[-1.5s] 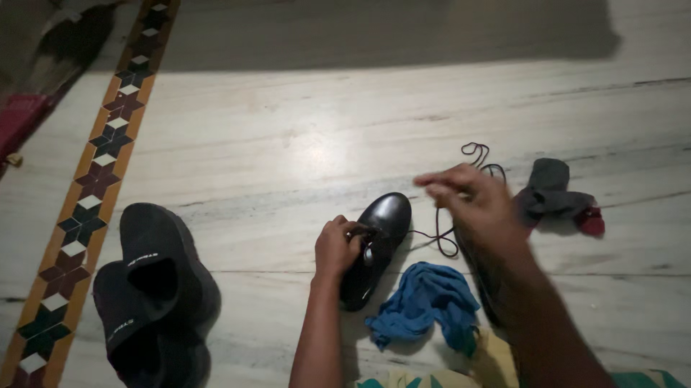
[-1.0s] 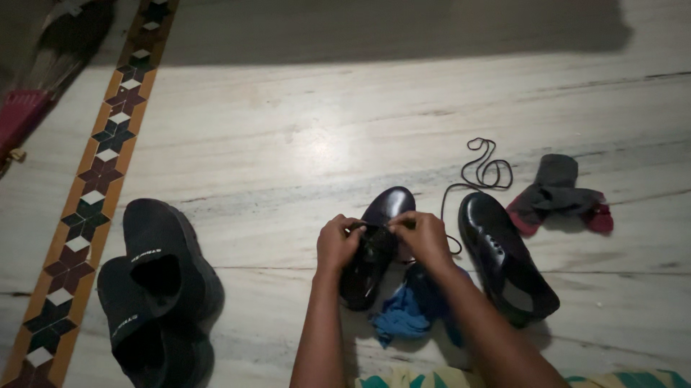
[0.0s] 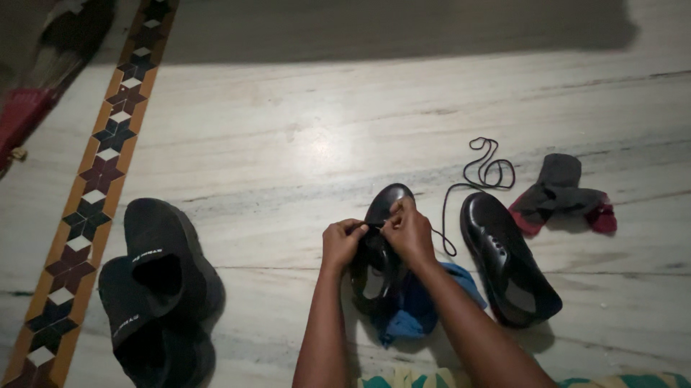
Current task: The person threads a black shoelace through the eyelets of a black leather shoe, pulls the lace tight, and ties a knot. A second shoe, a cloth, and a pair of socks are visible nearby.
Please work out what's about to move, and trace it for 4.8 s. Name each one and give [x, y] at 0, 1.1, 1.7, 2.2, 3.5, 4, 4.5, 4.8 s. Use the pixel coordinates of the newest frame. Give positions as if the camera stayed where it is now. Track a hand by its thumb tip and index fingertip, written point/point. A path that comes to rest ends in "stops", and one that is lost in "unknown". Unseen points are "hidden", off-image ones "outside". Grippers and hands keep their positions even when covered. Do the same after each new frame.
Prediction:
black shoelace: [432, 230] [373, 223] [372, 223] [371, 223] [382, 232] [378, 227] [371, 226] [369, 227]
left hand: [365, 227]/[362, 224] [362, 228]/[366, 229] [363, 228]/[367, 228] [365, 228]/[368, 228] [372, 238]/[374, 231] [379, 237]/[379, 233] [336, 200]/[337, 192] [306, 186]/[298, 173]
right hand: [385, 224]/[395, 211] [385, 221]/[386, 207] [381, 220]/[386, 207] [382, 223]/[385, 207] [381, 228]/[377, 225] [369, 215]/[370, 210] [420, 231]/[406, 222] [413, 241]/[409, 230]

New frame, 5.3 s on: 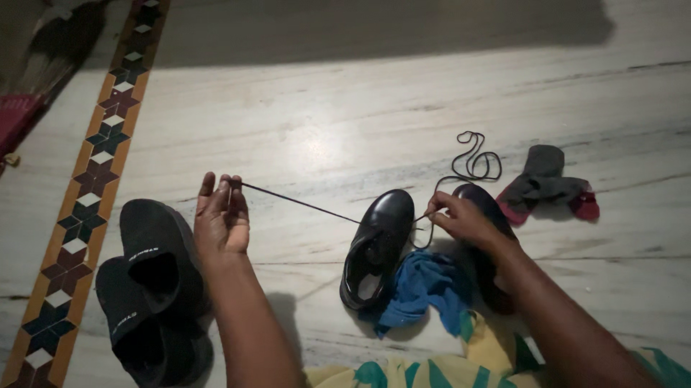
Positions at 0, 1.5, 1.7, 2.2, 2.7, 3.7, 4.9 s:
black shoelace: [362, 223] [405, 182] [407, 184] [408, 188] [415, 182] [374, 226] [358, 208]
left hand: [225, 186]/[212, 176] [410, 53]/[399, 31] [417, 49]/[416, 40] [426, 47]/[425, 46] [431, 22]/[432, 30] [349, 190]/[342, 182] [362, 231]/[363, 226]
right hand: [430, 217]/[431, 212] [437, 44]/[437, 31] [445, 40]/[441, 26] [451, 41]/[452, 47] [472, 27]/[455, 28] [417, 212]/[411, 207] [377, 234]/[383, 231]

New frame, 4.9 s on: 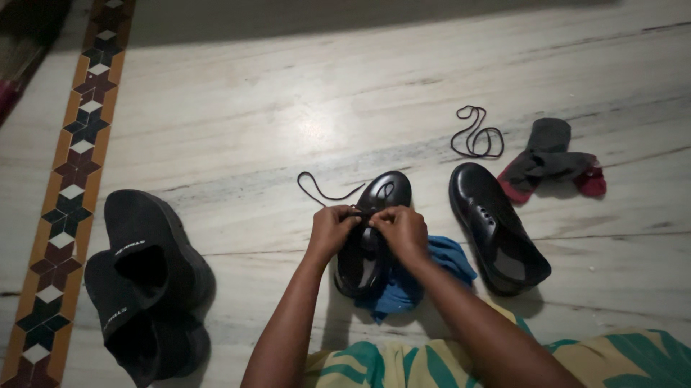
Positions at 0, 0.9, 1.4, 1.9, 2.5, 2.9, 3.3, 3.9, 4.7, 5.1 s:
black shoelace: [351, 195] [349, 195] [349, 193] [348, 194] [348, 194] [349, 193] [349, 193] [343, 200] [343, 208] [345, 200]
left hand: [357, 219]/[357, 213] [362, 219]/[363, 211] [362, 218]/[364, 210] [361, 218]/[362, 210] [362, 219]/[363, 211] [366, 220]/[364, 213] [368, 213]/[364, 210] [307, 173]/[313, 175] [333, 218]/[333, 208] [359, 218]/[359, 213]
right hand: [371, 221]/[377, 218] [371, 218]/[379, 217] [375, 218]/[381, 217] [375, 219]/[380, 219] [374, 219]/[379, 221] [376, 219]/[381, 219] [376, 220]/[381, 218] [400, 199]/[399, 189] [390, 210]/[386, 178] [391, 210]/[393, 177]

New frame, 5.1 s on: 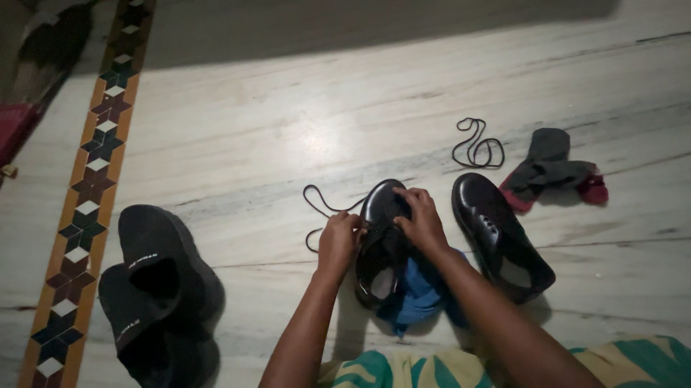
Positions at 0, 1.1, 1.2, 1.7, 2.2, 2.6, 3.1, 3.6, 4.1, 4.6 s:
black shoelace: [350, 213] [346, 235] [346, 228] [341, 222] [352, 215] [353, 215] [363, 214] [358, 210] [347, 212] [373, 223]
left hand: [364, 230]/[364, 225] [295, 249]/[289, 246] [301, 241]/[293, 235] [373, 250]/[365, 230] [352, 220]/[357, 208] [349, 217]/[346, 215] [363, 190]/[362, 198] [322, 167]/[319, 187] [108, 163]/[144, 175] [386, 209]/[374, 213]
right hand: [396, 222]/[397, 190] [397, 217]/[399, 185] [400, 219]/[405, 188] [388, 247]/[400, 202] [390, 253]/[399, 210] [391, 252]/[399, 211] [394, 242]/[397, 224] [402, 231]/[401, 221] [404, 225]/[402, 217] [409, 219]/[407, 214]

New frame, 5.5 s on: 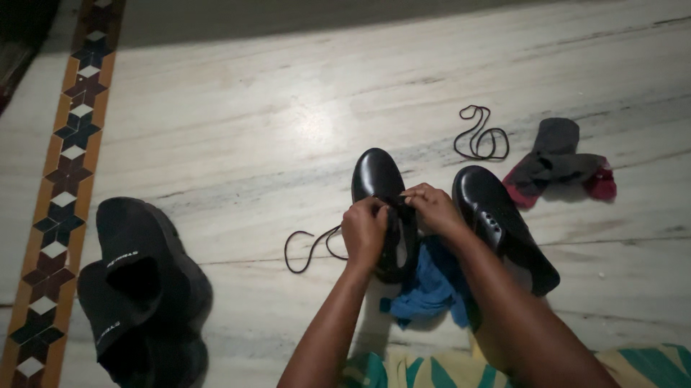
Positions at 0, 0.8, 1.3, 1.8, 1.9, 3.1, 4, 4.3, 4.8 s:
black shoelace: [341, 225] [342, 225] [344, 221] [392, 197] [394, 192] [374, 200] stops
left hand: [385, 207]/[382, 206] [387, 206]/[383, 205] [385, 204]/[381, 204] [362, 199]/[363, 195] [346, 203]/[352, 192] [343, 201]/[341, 202] [378, 215]/[362, 201] stops
right hand: [412, 202]/[405, 201] [408, 201]/[399, 199] [399, 203]/[394, 197] [442, 182]/[439, 179] [467, 176]/[466, 172] [408, 201]/[410, 198] [410, 195]/[403, 188] [404, 200]/[398, 190] [401, 201]/[397, 195]

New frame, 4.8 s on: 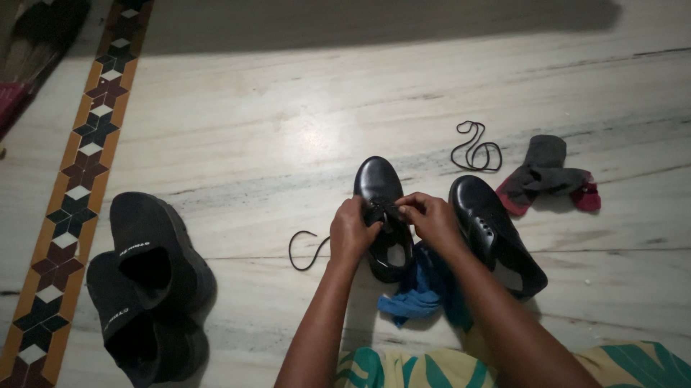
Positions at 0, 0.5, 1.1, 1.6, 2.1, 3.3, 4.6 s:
black shoelace: [381, 208] [381, 209] [379, 211] [377, 212] [378, 212] [352, 215] [351, 221]
left hand: [378, 225]/[366, 209] [377, 222]/[366, 207] [373, 217]/[367, 209] [370, 215]/[366, 209] [371, 209]/[367, 207] [350, 221]/[343, 214] [344, 226]/[340, 227]
right hand: [404, 210]/[400, 204] [395, 217]/[395, 211] [386, 212]/[389, 211] [383, 213]/[386, 211] [381, 217]/[385, 212] [389, 232]/[402, 203] [393, 230]/[402, 205]

